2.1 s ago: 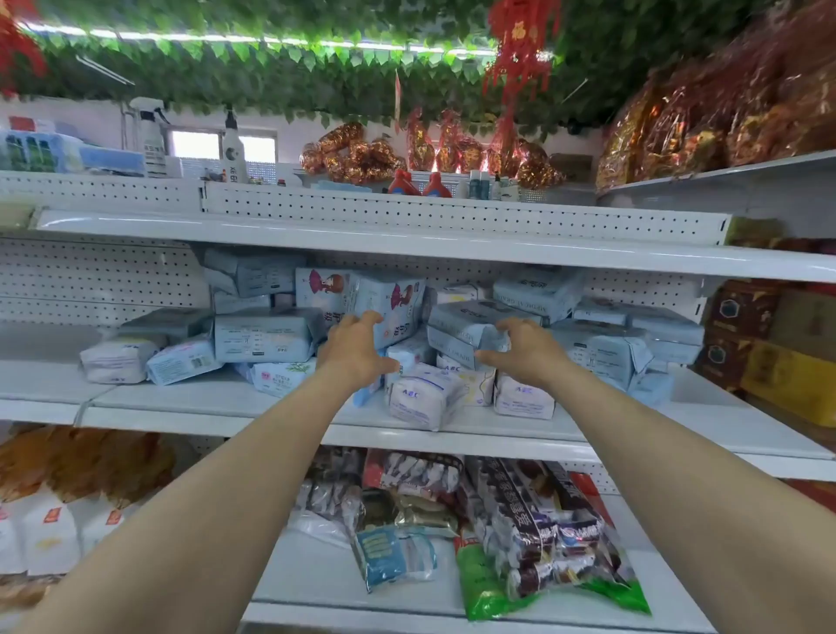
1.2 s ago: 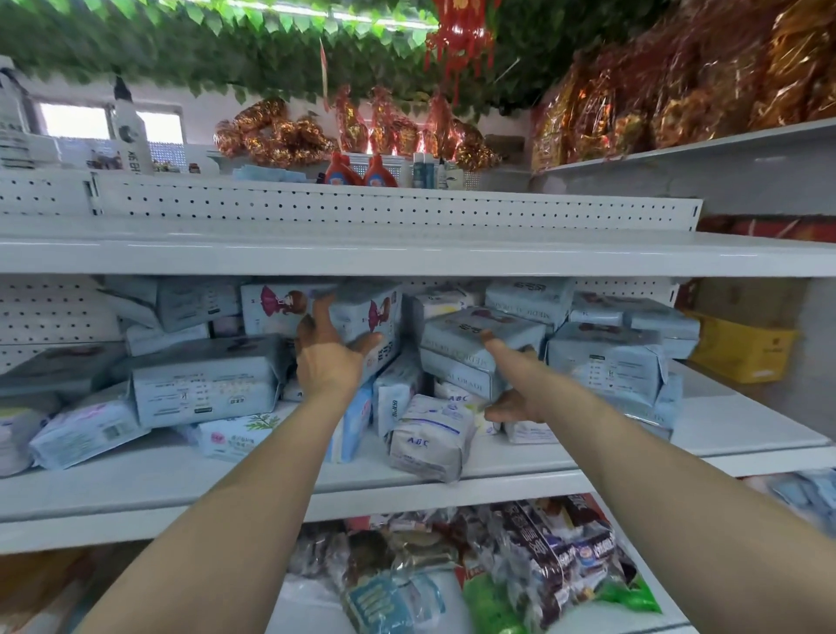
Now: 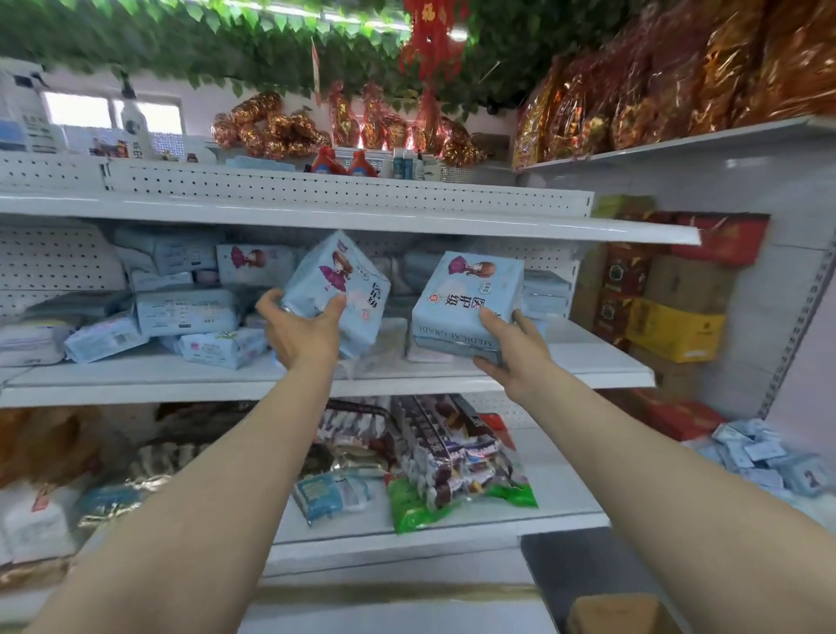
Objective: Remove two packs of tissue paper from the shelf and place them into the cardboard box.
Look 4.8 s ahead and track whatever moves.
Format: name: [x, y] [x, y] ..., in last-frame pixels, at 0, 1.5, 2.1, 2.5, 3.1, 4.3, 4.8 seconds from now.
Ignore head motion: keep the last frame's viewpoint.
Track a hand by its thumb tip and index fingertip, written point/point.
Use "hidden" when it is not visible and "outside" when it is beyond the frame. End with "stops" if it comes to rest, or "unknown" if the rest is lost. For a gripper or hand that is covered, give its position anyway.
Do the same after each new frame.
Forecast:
light blue tissue pack with cartoon girl: [337, 290] [712, 510] [657, 540] [631, 597] outside outside outside
light blue tissue pack with cartoon girl: [466, 305] [829, 529] [728, 539] [694, 594] outside outside outside
left hand: [344, 295]/[288, 296] [717, 519]/[687, 521] [674, 540]/[647, 551] [650, 589]/[631, 603] outside outside outside
right hand: [478, 311]/[508, 310] outside [751, 546]/[745, 545] [715, 593]/[713, 593] outside outside outside

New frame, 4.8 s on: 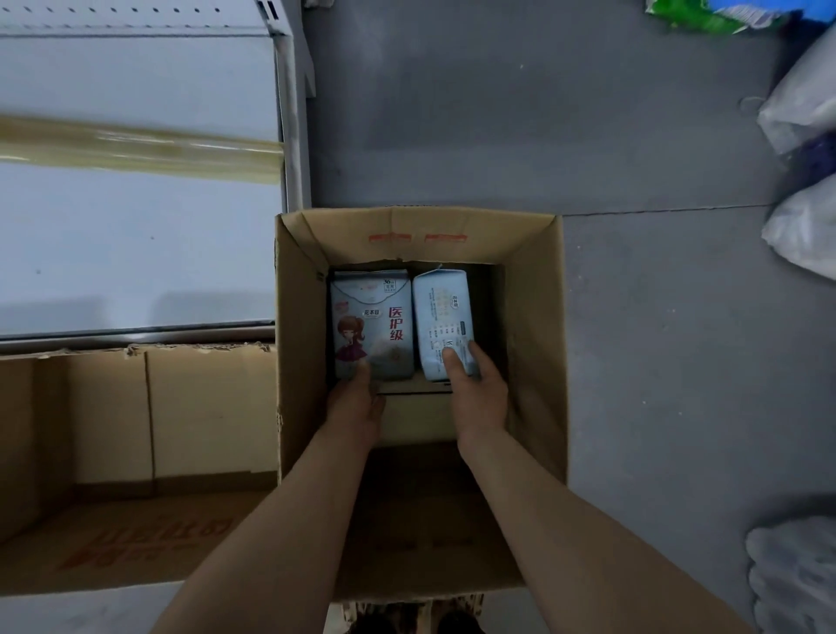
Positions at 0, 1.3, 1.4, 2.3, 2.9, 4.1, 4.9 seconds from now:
light blue tissue pack with cartoon girl: [372, 327] [315, 523] stops
light blue tissue pack with cartoon girl: [444, 323] [445, 519] stops

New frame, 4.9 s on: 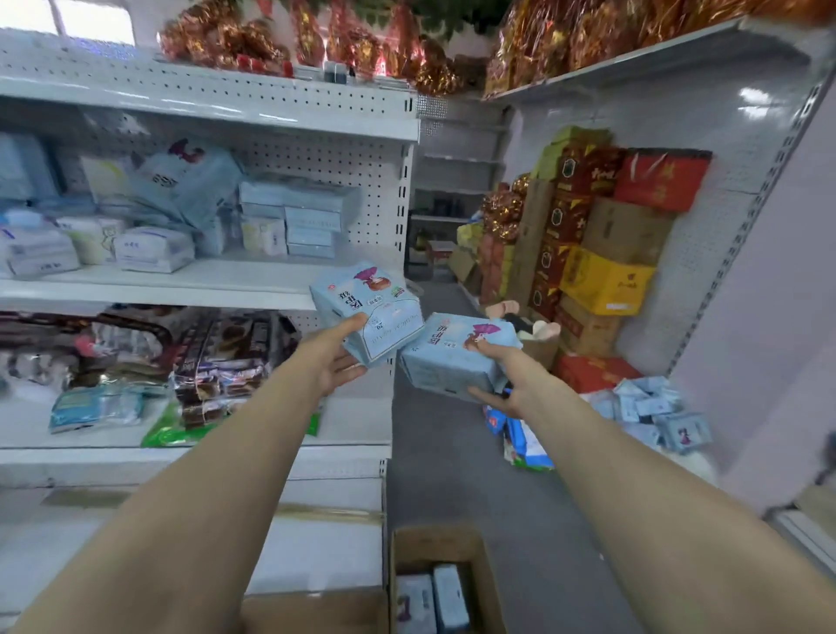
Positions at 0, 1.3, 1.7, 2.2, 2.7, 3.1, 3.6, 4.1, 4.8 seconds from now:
light blue tissue pack with cartoon girl: [367, 310] [442, 518] [439, 557] [427, 573] [422, 581] stops
light blue tissue pack with cartoon girl: [457, 354] [500, 520] [482, 558] [465, 568] [463, 579] stops
left hand: [372, 319]/[362, 328] [442, 524]/[435, 530] [442, 558]/[429, 581] [427, 580]/[419, 593] [416, 590]/[410, 597] [435, 545]/[416, 557] [445, 483]/[434, 461] [423, 354]/[413, 324] [299, 222]/[267, 216]
right hand: [463, 342]/[485, 348] [498, 515]/[503, 529] [480, 557]/[486, 564] [464, 576]/[469, 581] [466, 591]/[469, 599] [468, 570]/[467, 577] [472, 478]/[478, 458] [470, 360]/[468, 324] [348, 229]/[361, 212]

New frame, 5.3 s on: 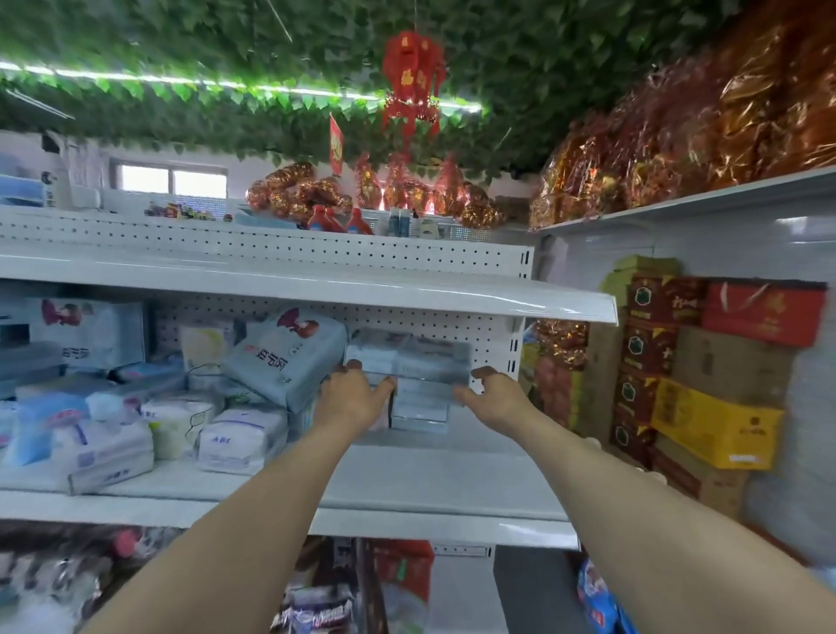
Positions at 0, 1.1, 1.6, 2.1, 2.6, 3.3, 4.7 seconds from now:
light blue tissue pack with cartoon girl: [375, 353] [387, 356] [388, 358] [469, 397] [675, 524] outside outside
light blue tissue pack with cartoon girl: [432, 367] [449, 369] [464, 381] [553, 409] [782, 540] outside outside
left hand: [392, 375]/[358, 370] [385, 346]/[357, 357] [385, 353]/[357, 375] [470, 406]/[446, 415] [686, 552]/[657, 553] outside outside
right hand: [452, 384]/[474, 373] [457, 360]/[464, 382] [470, 391]/[480, 401] [580, 414]/[580, 424] outside/[834, 560] outside outside

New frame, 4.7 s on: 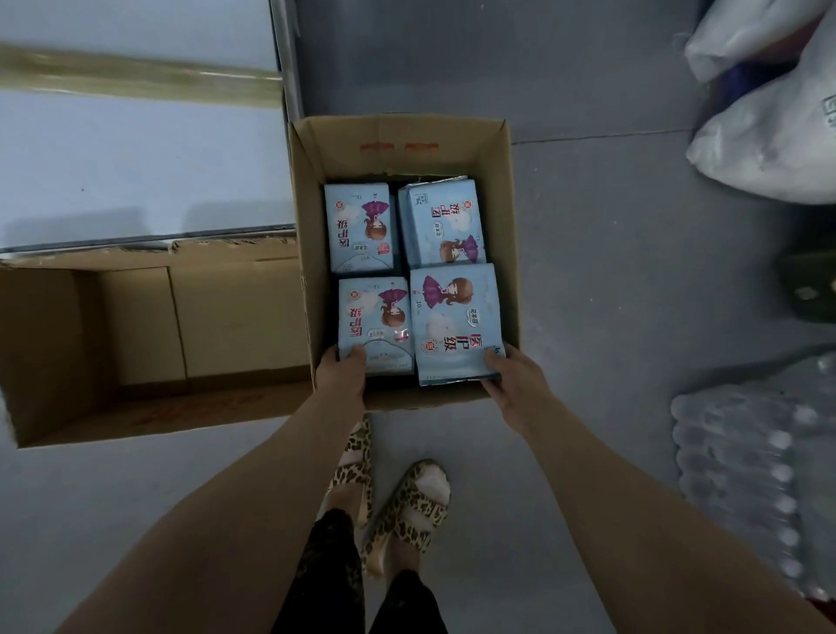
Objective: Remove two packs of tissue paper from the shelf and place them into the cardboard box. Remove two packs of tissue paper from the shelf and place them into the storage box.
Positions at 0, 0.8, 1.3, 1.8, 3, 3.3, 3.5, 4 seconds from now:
light blue tissue pack with cartoon girl: [375, 324] [371, 352] stops
light blue tissue pack with cartoon girl: [456, 322] [450, 340] stops
left hand: [361, 348]/[351, 346] [403, 243]/[347, 192] unknown
right hand: [482, 355]/[486, 344] [572, 280]/[604, 256] unknown

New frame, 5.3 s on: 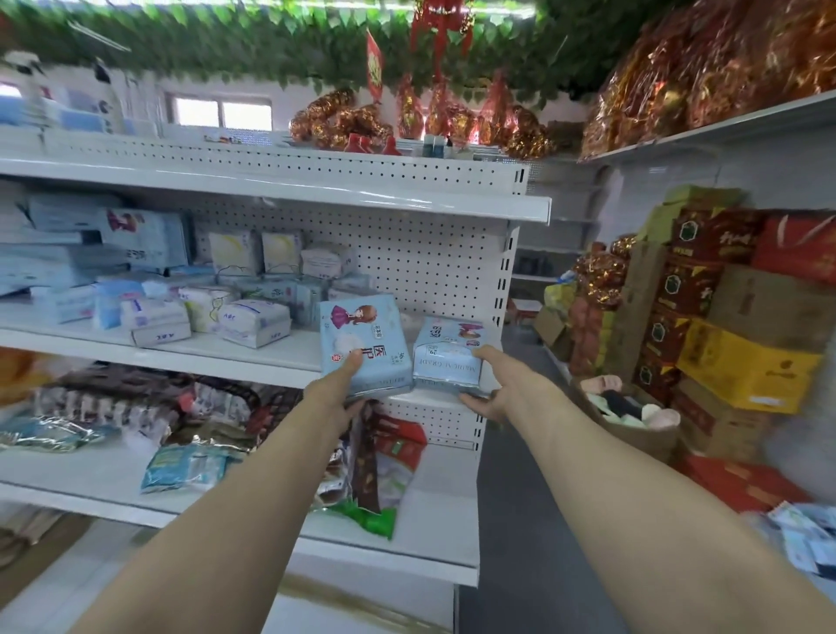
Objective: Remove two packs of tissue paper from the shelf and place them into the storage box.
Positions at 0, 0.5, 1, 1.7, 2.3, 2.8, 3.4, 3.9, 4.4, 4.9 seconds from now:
light blue tissue pack with cartoon girl: [364, 344] [447, 397] [571, 501] outside outside outside outside outside hidden hidden
light blue tissue pack with cartoon girl: [452, 353] [538, 394] [661, 517] outside outside outside outside outside hidden hidden
left hand: [364, 351]/[356, 366] [444, 415]/[430, 424] [566, 529]/[553, 535] outside outside outside outside [585, 579]/[564, 535] [559, 386]/[529, 345] [422, 312]/[375, 303]
right hand: [465, 352]/[476, 367] [572, 408]/[566, 411] [708, 538]/[696, 558] outside outside outside outside [625, 595]/[623, 554] [628, 397]/[625, 350] [490, 311]/[498, 294]

